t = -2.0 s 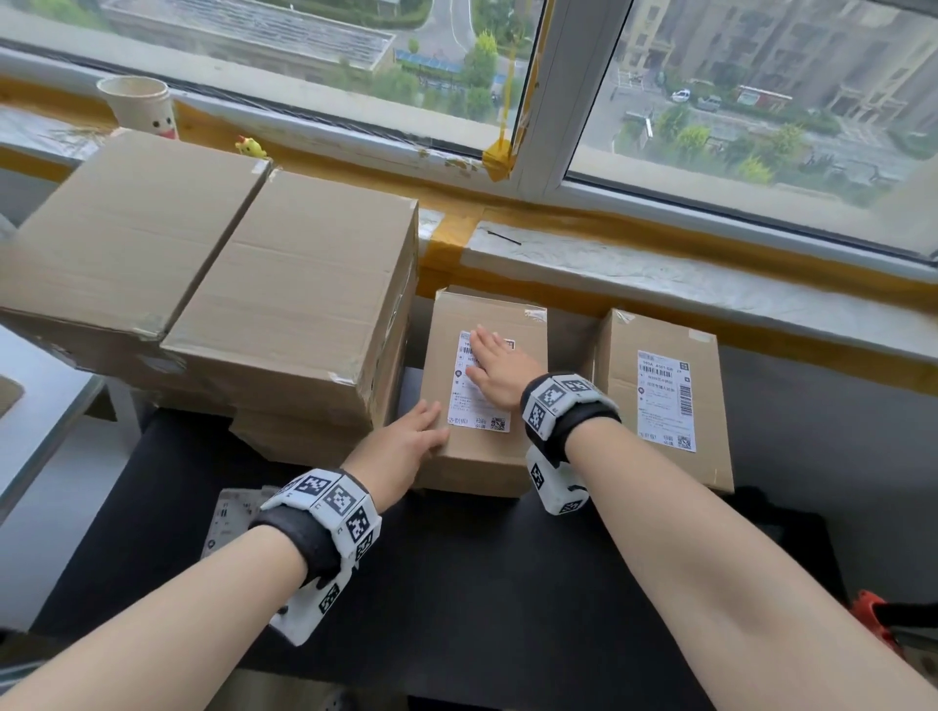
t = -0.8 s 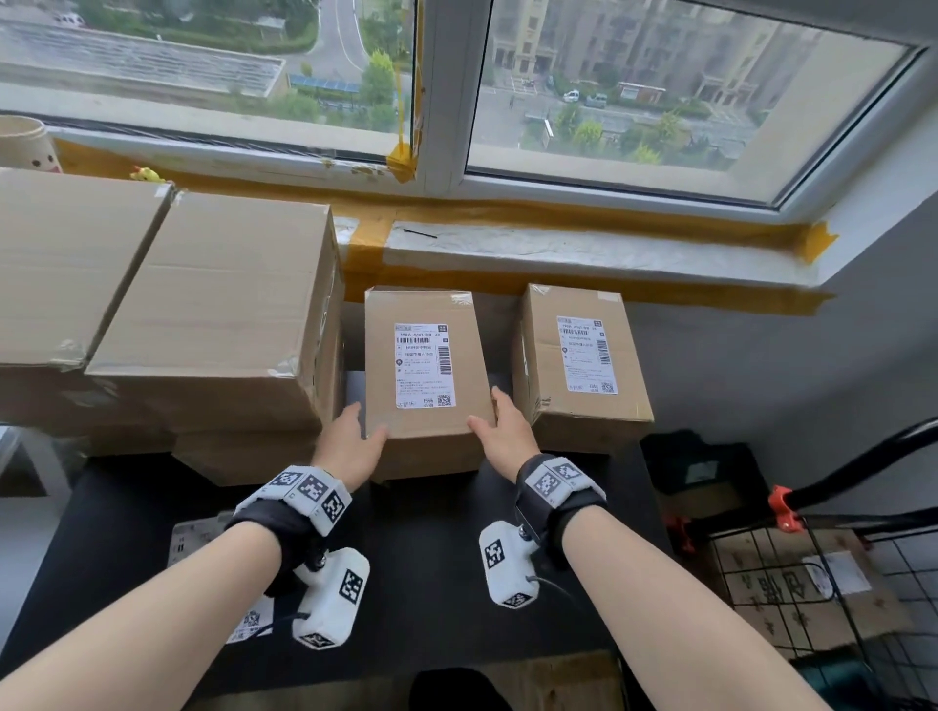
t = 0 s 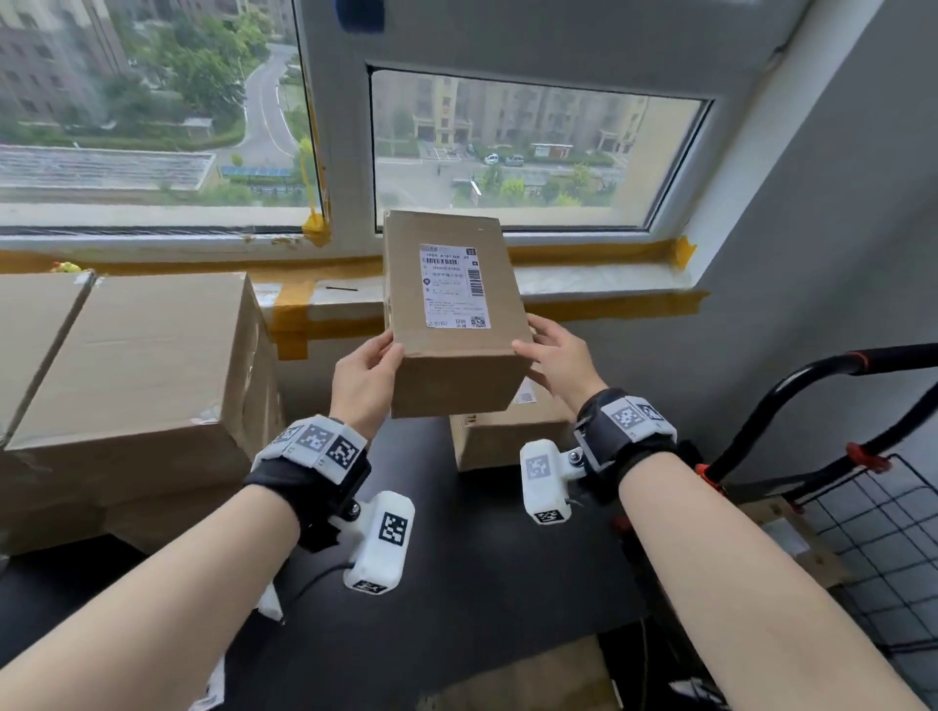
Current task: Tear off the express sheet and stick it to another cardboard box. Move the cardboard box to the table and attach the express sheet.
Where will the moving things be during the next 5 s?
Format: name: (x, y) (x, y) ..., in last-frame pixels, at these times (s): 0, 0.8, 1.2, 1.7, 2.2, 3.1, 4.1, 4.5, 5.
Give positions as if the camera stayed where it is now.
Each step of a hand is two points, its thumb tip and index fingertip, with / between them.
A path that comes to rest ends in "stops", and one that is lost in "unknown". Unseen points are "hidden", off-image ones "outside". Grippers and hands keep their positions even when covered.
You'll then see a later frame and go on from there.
small cardboard box: (453, 308) (507, 338) (515, 339) (541, 335) stops
small cardboard box: (147, 381) (147, 381) (147, 381) (147, 381) (169, 377) (364, 405) (381, 453) (391, 449) (391, 449)
left hand: (400, 344)/(392, 327) (491, 363)/(480, 347) (404, 363)/(399, 350) (116, 398)/(126, 383) (24, 436)/(22, 450) (281, 486)/(279, 467) (234, 592)/(238, 565) outside outside/(125, 702)
right hand: (515, 347)/(519, 320) (587, 359)/(585, 338) (521, 336)/(515, 329) (244, 376)/(261, 374) (198, 403)/(246, 363) (404, 447)/(415, 398) (332, 528)/(338, 499) (185, 661)/(196, 631) outside

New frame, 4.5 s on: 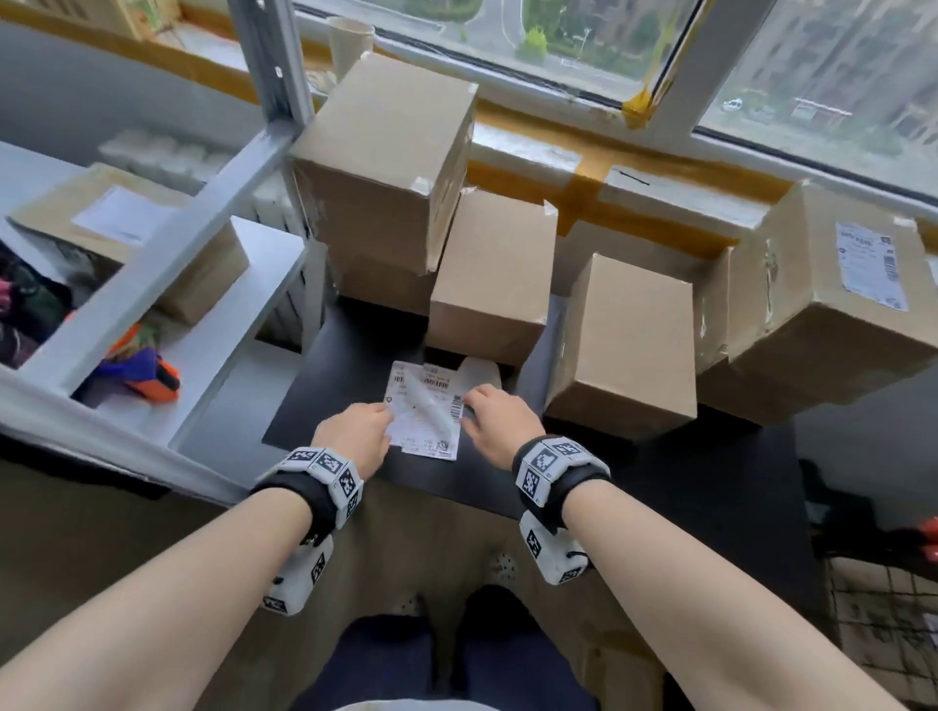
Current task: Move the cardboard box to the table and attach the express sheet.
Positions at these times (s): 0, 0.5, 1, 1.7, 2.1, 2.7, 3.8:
printed express label: (428, 410) (428, 410) (428, 410) (435, 411) (450, 414) (492, 400) (485, 384)
left hand: (389, 429)/(391, 419) (389, 464)/(400, 422) (398, 461)/(410, 425) (417, 442)/(427, 408) (424, 442)/(435, 410) (434, 419)/(436, 406) (464, 347)/(463, 357)
right hand: (464, 415)/(465, 401) (425, 460)/(420, 445) (423, 436)/(436, 398) (447, 435)/(461, 394) (458, 420)/(476, 409) (507, 407)/(510, 404) (527, 365)/(524, 349)

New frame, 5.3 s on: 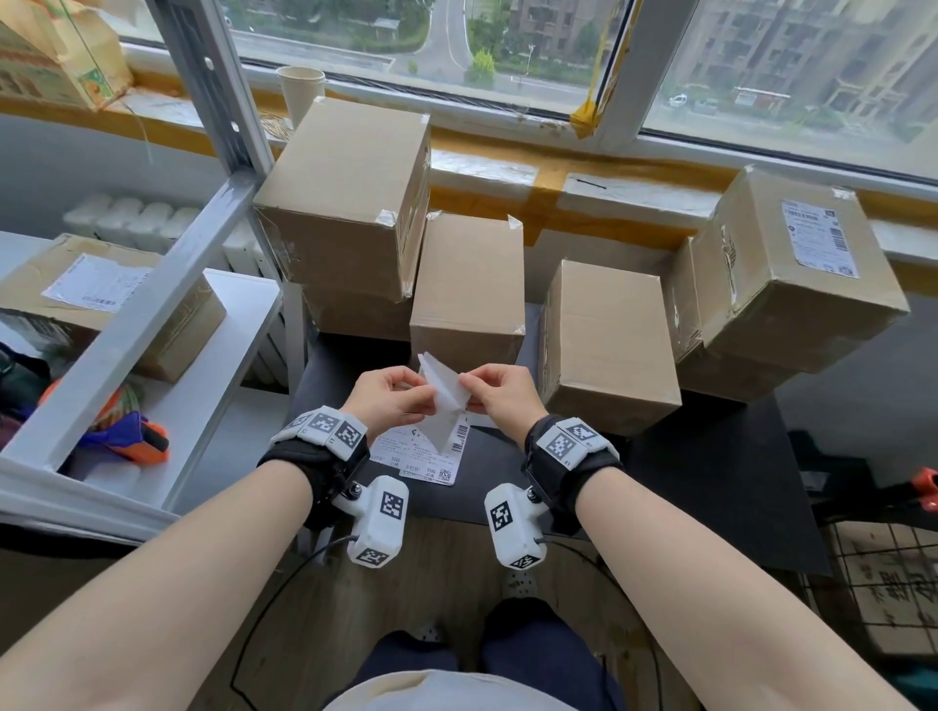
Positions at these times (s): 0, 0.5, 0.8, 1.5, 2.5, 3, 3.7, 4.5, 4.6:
printed express label: (446, 396) (520, 350) (545, 342) (582, 338) (593, 307) (633, 281) (623, 309) (610, 334) (610, 334)
white label backing paper: (434, 399) (451, 388) (462, 389) (453, 403) hidden hidden hidden hidden hidden
left hand: (436, 390)/(432, 391) (415, 413)/(422, 418) (424, 413)/(430, 422) (426, 414)/(429, 421) (585, 333)/(569, 329) (606, 286)/(605, 287) (610, 303)/(603, 299) (596, 332)/(581, 306) (596, 331)/(583, 307)
right hand: (460, 377)/(456, 385) (559, 334)/(554, 342) (598, 327)/(593, 333) (641, 333)/(633, 334) (639, 297)/(624, 307) (683, 255)/(649, 279) (651, 311)/(650, 320) (641, 329)/(643, 338) (640, 328)/(642, 339)

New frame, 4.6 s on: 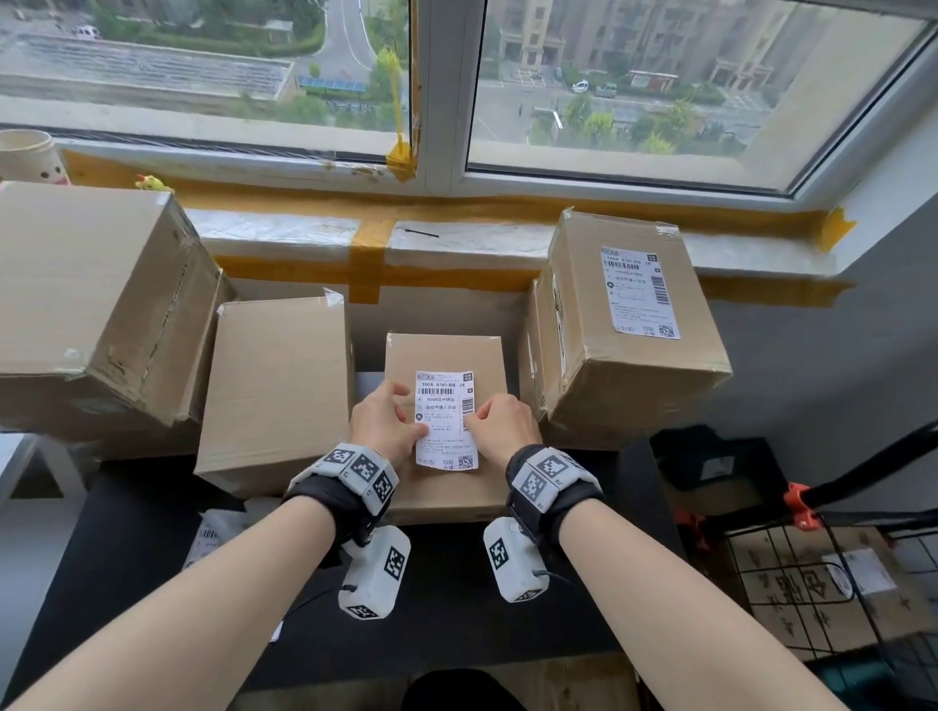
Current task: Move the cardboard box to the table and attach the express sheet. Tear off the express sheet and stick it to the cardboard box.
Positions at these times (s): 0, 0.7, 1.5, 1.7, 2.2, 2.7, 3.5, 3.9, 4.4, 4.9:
small cardboard box: (446, 425) (446, 425) (446, 430) (444, 431) (468, 386) (476, 361) stops
printed express label: (446, 419) (444, 420) (444, 422) (446, 422) (468, 375) (477, 348) stops
left hand: (425, 423)/(410, 394) (395, 440)/(401, 418) (393, 471)/(393, 411) (394, 475)/(392, 410) (407, 443)/(418, 409) (425, 421)/(437, 384) (262, 561)/(280, 545) (169, 664)/(191, 640) (184, 682)/(209, 618) (213, 665)/(230, 603)
right hand: (473, 413)/(475, 427) (412, 416)/(418, 376) (446, 502)/(455, 444) (470, 506)/(486, 448) (501, 444)/(500, 414) (509, 409)/(502, 390) (319, 545)/(340, 532) (254, 635)/(266, 610) (239, 631)/(247, 586) (281, 609)/(293, 564)

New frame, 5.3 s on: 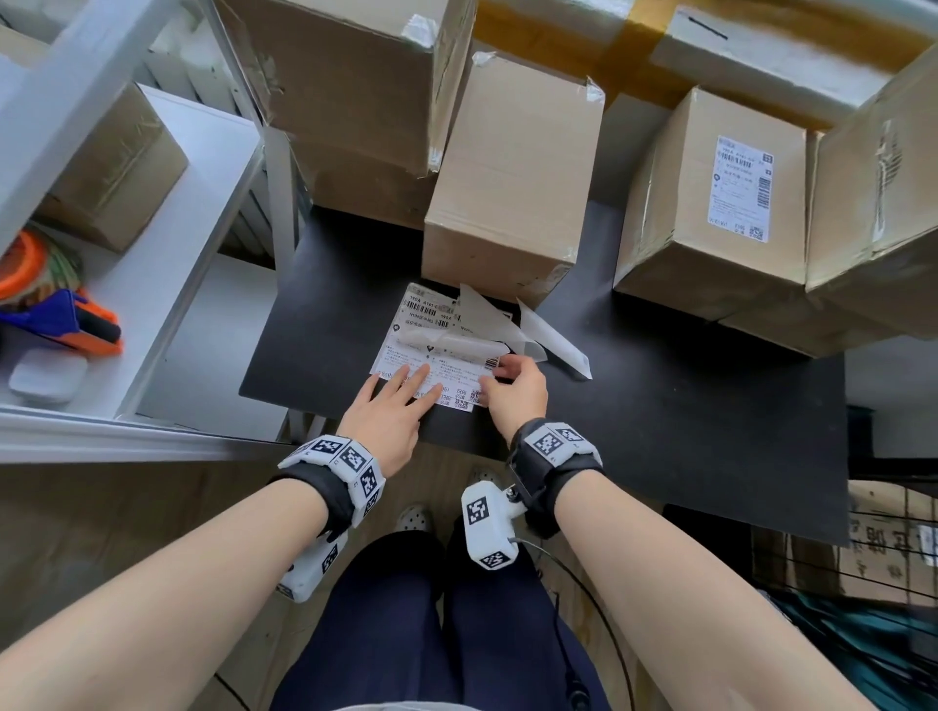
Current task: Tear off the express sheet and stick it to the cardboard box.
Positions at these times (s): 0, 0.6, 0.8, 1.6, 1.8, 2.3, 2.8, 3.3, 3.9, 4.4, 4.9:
printed express label: (447, 359) (448, 363) (462, 380) (474, 335) (475, 316) (477, 247) (481, 226) (482, 240) (557, 231) (591, 250) (566, 247)
white label backing paper: hidden hidden hidden hidden hidden hidden hidden hidden (485, 262) (458, 335) (464, 321)
left hand: (420, 416)/(441, 373) (438, 421)/(433, 359) (443, 426)/(444, 363) (439, 337)/(433, 349) (472, 321)/(471, 327) (518, 211)/(512, 233) (525, 175)/(528, 189) (513, 215)/(504, 221) (447, 291)/(444, 287) (415, 366)/(416, 362) (439, 329)/(426, 323)
right hand: (484, 376)/(497, 359) (465, 437)/(476, 378) (475, 458)/(477, 402) (517, 357)/(510, 355) (530, 311)/(518, 310) (513, 235)/(503, 220) (516, 207)/(506, 171) (537, 207)/(527, 215) (642, 214)/(638, 216) (681, 234)/(680, 234) (650, 226)/(648, 227)

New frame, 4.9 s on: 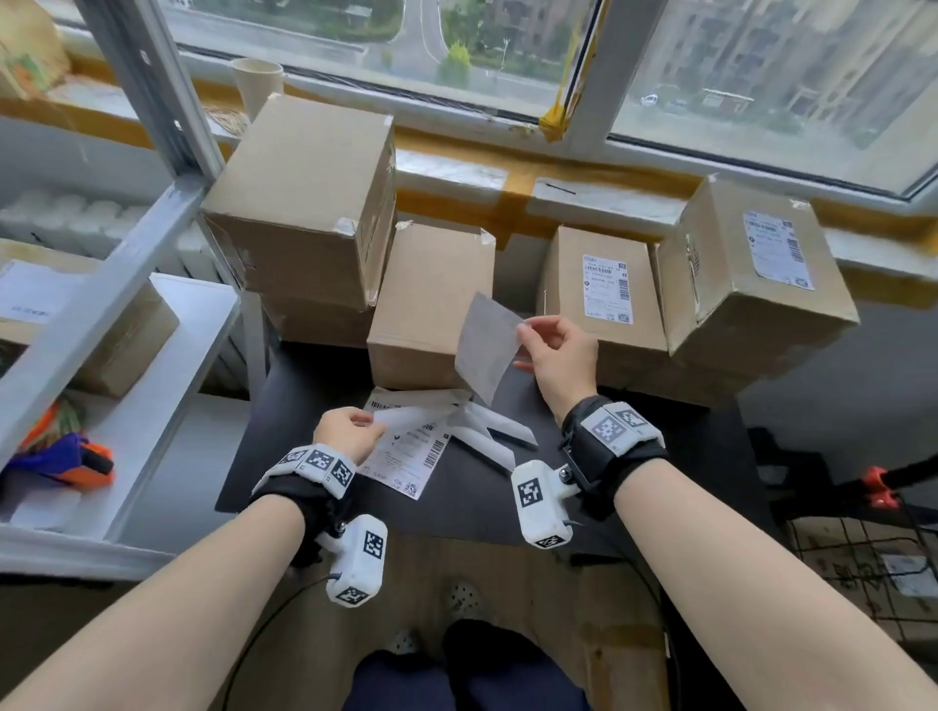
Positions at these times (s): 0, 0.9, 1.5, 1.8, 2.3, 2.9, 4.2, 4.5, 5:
printed express label: (488, 347) (459, 264) (464, 269) (452, 276) (425, 282) (421, 266) (439, 286) stops
white label backing paper: (413, 418) (432, 415) stops
left hand: (387, 425)/(378, 422) (431, 281)/(428, 294) (432, 297)/(433, 297) (423, 301)/(420, 300) (406, 304)/(398, 298) (402, 294)/(401, 286) (411, 306)/(401, 293) (415, 307)/(405, 293) (397, 310)/(400, 309)
right hand: (523, 326)/(522, 327) (487, 317)/(488, 305) (486, 292)/(488, 300) (470, 296)/(475, 302) (469, 295)/(467, 307) (460, 280)/(461, 295) (459, 303)/(461, 316) (459, 304)/(463, 316) (447, 296)/(450, 287)

